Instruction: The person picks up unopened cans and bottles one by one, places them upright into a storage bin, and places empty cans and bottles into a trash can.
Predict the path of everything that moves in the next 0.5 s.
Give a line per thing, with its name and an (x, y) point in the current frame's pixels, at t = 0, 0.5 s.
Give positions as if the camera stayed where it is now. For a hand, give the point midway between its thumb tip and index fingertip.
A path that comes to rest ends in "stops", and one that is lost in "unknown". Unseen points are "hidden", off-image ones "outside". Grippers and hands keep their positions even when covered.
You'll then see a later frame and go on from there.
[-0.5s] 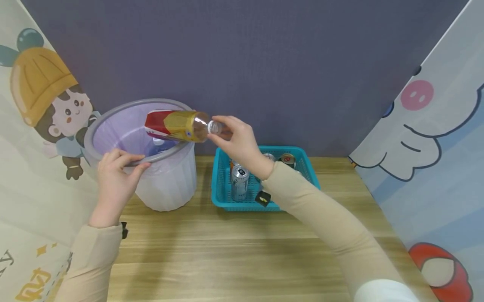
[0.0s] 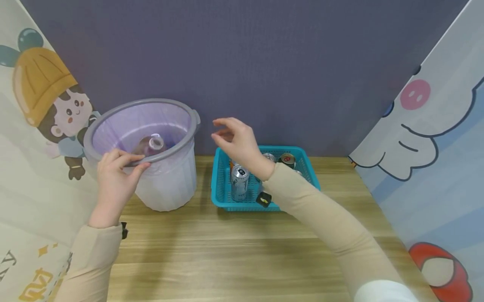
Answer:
right hand: (213, 129) (227, 138)

